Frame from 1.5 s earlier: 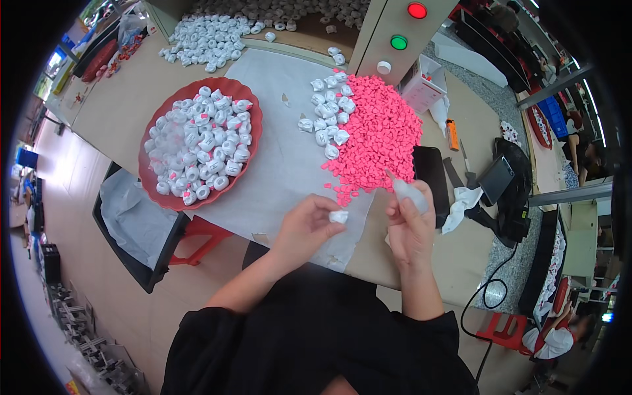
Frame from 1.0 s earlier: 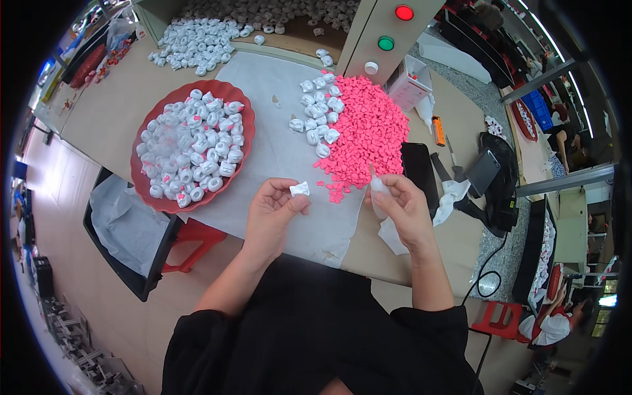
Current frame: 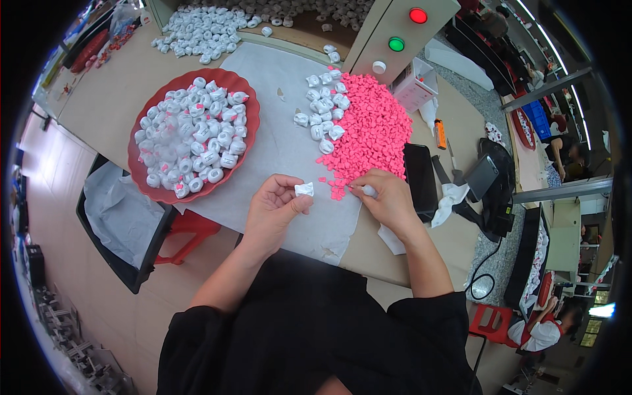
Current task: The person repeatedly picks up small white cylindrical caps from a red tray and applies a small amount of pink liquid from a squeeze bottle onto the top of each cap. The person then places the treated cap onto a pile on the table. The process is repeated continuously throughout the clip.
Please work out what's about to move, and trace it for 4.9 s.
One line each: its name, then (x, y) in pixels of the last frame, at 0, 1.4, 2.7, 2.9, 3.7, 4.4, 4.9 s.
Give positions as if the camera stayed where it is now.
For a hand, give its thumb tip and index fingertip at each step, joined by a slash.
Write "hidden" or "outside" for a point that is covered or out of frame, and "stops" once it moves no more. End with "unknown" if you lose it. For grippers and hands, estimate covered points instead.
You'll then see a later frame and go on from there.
translucent squeeze bottle: (368, 191) (363, 200) (354, 219) (354, 218) (360, 206) (355, 220) (358, 210)
small white cap: (304, 190) (326, 206) (324, 203) (324, 202) (324, 202) (322, 205) (323, 200)
tiny pink piece: (349, 186) (333, 199) (328, 205) (328, 205) (329, 203) (327, 208) (328, 202)
left hand: (308, 199)/(301, 185) (323, 211)/(330, 199) (324, 210)/(333, 194) (324, 209)/(333, 194) (324, 203)/(332, 192) (323, 209)/(331, 195) (325, 208)/(332, 190)
right hand: (356, 192)/(357, 185) (337, 202)/(336, 197) (333, 212)/(333, 204) (333, 211)/(333, 203) (337, 203)/(333, 201) (333, 214)/(331, 206) (335, 206)/(330, 201)

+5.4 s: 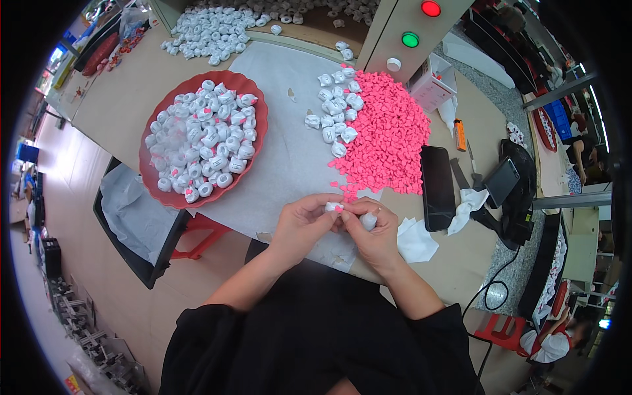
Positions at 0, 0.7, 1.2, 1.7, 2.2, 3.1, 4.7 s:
translucent squeeze bottle: (368, 220) (388, 197) (400, 196) (386, 214) (384, 213) (381, 215) (380, 218)
small white cap: (339, 150) (340, 149) (326, 192) (329, 196) (329, 197) (329, 198) hidden
left hand: (337, 216)/(344, 199) (327, 160)/(339, 143) (331, 202)/(330, 185) (333, 207)/(330, 187) stops
right hand: (346, 215)/(342, 209) (394, 193)/(387, 176) (400, 198)/(402, 182) (376, 217)/(385, 203) (372, 216)/(384, 203) (368, 219)/(382, 206) (365, 221)/(381, 208)

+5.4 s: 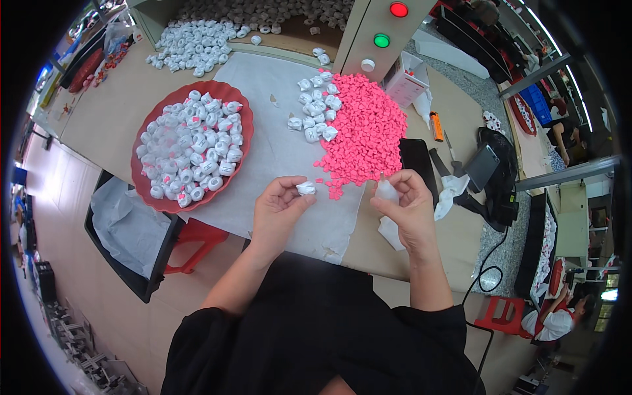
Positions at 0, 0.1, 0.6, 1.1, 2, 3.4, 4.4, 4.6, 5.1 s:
translucent squeeze bottle: (386, 195) (391, 193) (357, 196) (370, 195) (356, 201) (353, 204) (350, 210) (348, 212) (353, 192)
small white cap: (306, 189) (307, 188) (308, 189) (317, 192) (323, 205) (321, 197) (317, 196) (316, 196) hidden
small white cap: (294, 123) (294, 123) (294, 123) (294, 123) (294, 123) (294, 123) (294, 123) (294, 123) (303, 153)
tiny pink piece: hidden hidden hidden (338, 194) (328, 203) (325, 197) (323, 198) (323, 199) hidden
left hand: (311, 198)/(305, 180) (312, 198)/(306, 180) (312, 200)/(308, 181) (319, 201)/(319, 182) (318, 209)/(326, 196) (319, 198)/(325, 189) (318, 200)/(324, 186) (317, 200)/(322, 186) (285, 135)/(296, 112)
right hand: (376, 200)/(383, 182) (373, 200)/(376, 186) (357, 199)/(344, 193) (345, 195)/(342, 191) (331, 205)/(330, 198) (331, 201)/(328, 196) (330, 205)/(326, 195) (329, 205)/(326, 196) (353, 185)/(350, 174)

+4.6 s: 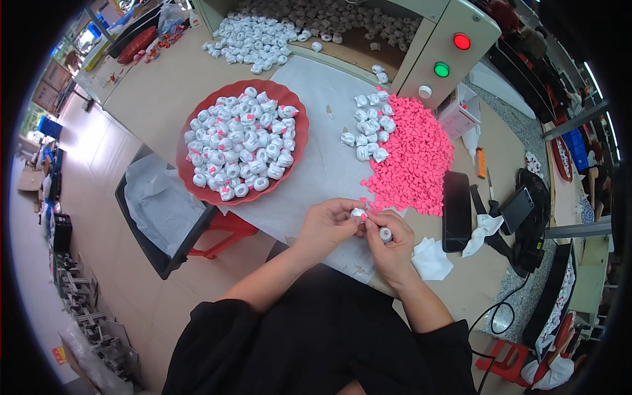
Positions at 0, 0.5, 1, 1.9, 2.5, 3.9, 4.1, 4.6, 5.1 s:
translucent squeeze bottle: (385, 234) (393, 215) (429, 211) (409, 223) (408, 223) (407, 228) (407, 228) (405, 229) (431, 212)
small white cap: (348, 139) (352, 170) (356, 202) stops
left hand: (358, 217)/(364, 205) (337, 148)/(351, 128) (358, 211)/(355, 191) (361, 218)/(361, 200) stops
right hand: (368, 224)/(367, 214) (395, 209)/(393, 197) (425, 212)/(430, 198) (402, 226)/(411, 216) (399, 225)/(409, 214) (392, 229)/(409, 217) (391, 230)/(409, 218) (389, 232)/(406, 219) (421, 217)/(430, 203)

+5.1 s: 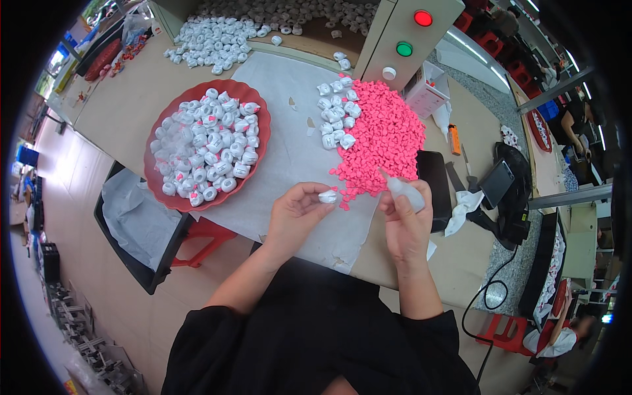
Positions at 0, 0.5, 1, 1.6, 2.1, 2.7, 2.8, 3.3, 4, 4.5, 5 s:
translucent squeeze bottle: (406, 194) (397, 205) (364, 207) (375, 207) (374, 209) (369, 210) (368, 213) (360, 221) (373, 203) (369, 207) (363, 215)
left hand: (331, 207)/(328, 189) (325, 201)/(321, 184) (324, 201)/(321, 183) (330, 204)/(337, 189) (329, 208)/(338, 194) (333, 208)/(340, 194) (332, 207)/(339, 194) (328, 209)/(337, 196) (329, 195)/(337, 190) stops
right hand: (396, 200)/(404, 185) (378, 206)/(379, 195) (355, 206)/(351, 196) (346, 205)/(344, 197) (344, 207)/(348, 198) (342, 206)/(342, 200) (341, 207)/(340, 201) (341, 214)/(342, 205) (347, 197)/(342, 197) (343, 201)/(339, 198) (340, 208)/(338, 199)

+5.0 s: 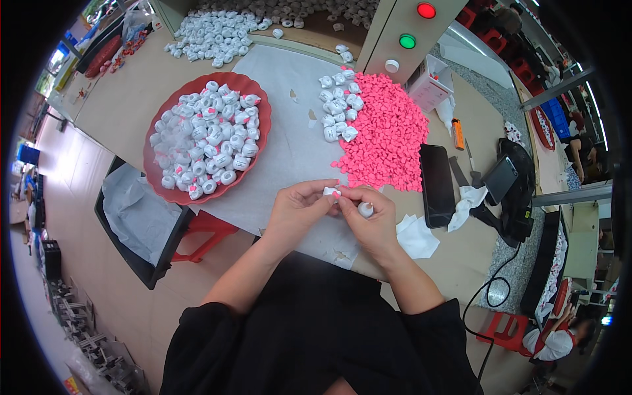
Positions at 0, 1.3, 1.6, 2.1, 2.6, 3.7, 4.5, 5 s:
translucent squeeze bottle: (365, 209) (388, 200) (373, 189) (396, 178) (400, 178) (380, 204) (378, 206) (377, 208)
small white cap: (331, 133) (331, 133) (331, 134) (344, 188) (339, 179) (326, 192) stops
left hand: (333, 197)/(339, 183) (256, 166)/(253, 149) (329, 146)/(331, 126) (325, 165)/(333, 152) (342, 185)/(344, 173) (330, 202)/(329, 180) stops
right hand: (341, 202)/(340, 193) (363, 193)/(363, 178) (378, 184)/(375, 174) (395, 178)/(397, 166) (404, 177)/(401, 167) (368, 208)/(381, 192) (362, 210)/(377, 195) (359, 211)/(376, 195)

